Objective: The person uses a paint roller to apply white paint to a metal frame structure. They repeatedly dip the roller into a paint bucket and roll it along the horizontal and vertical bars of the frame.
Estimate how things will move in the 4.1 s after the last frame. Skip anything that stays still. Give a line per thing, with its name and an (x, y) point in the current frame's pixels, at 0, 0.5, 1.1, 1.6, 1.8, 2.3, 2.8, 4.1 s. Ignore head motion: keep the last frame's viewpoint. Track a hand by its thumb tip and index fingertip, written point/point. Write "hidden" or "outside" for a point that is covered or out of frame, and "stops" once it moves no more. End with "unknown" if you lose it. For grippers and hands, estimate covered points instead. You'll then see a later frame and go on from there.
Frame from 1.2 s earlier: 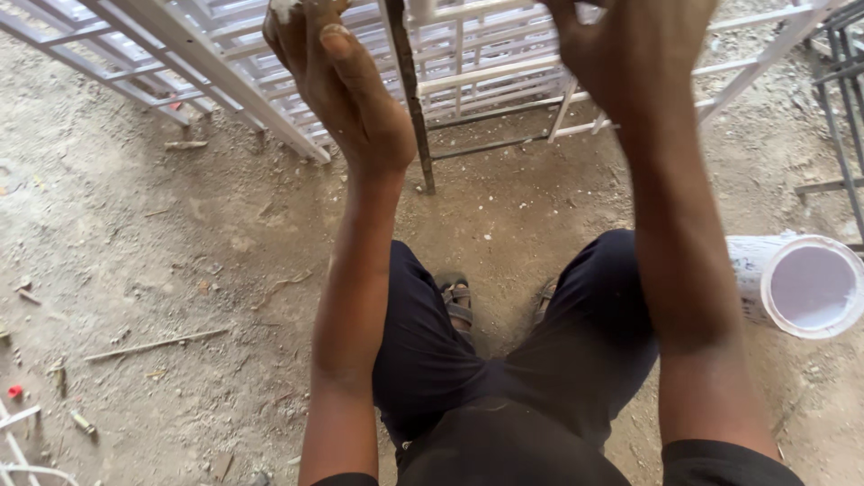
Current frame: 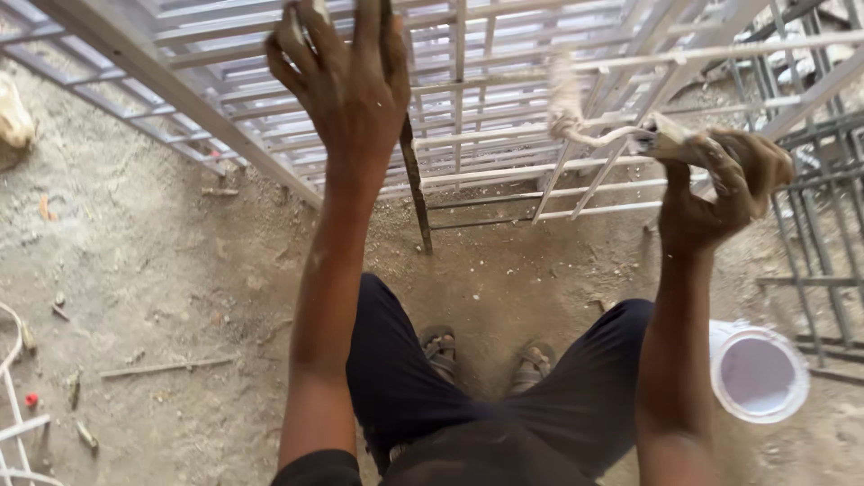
small paint roller: (637, 135) (576, 118) (516, 98) (480, 84) (485, 60) (480, 86) (472, 112) (469, 165)
left hand: (388, 20)/outside (361, 106)/(379, 52) (327, 133)/(371, 83) (283, 132)/(358, 94) (285, 133)/(359, 101) (296, 160)/(361, 114) (290, 164)/(347, 113) (302, 142)/(329, 93)
right hand: (664, 149)/(691, 145) (620, 128)/(634, 123) (568, 83)/(567, 90) (540, 72)/(543, 72) (563, 54)/(561, 38) (538, 79)/(556, 68) (517, 128)/(529, 122) (506, 170)/(518, 169)

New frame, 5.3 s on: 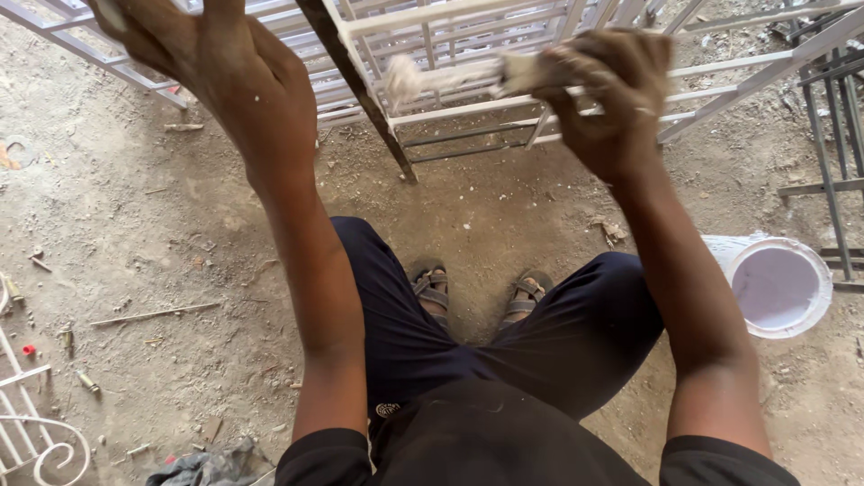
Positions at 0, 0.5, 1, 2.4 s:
small paint roller: (486, 73) (452, 120) (466, 135) (451, 139)
right hand: (536, 81)/(552, 53) (484, 154)/(485, 144) (490, 162)/(503, 156) (475, 163)/(492, 154)

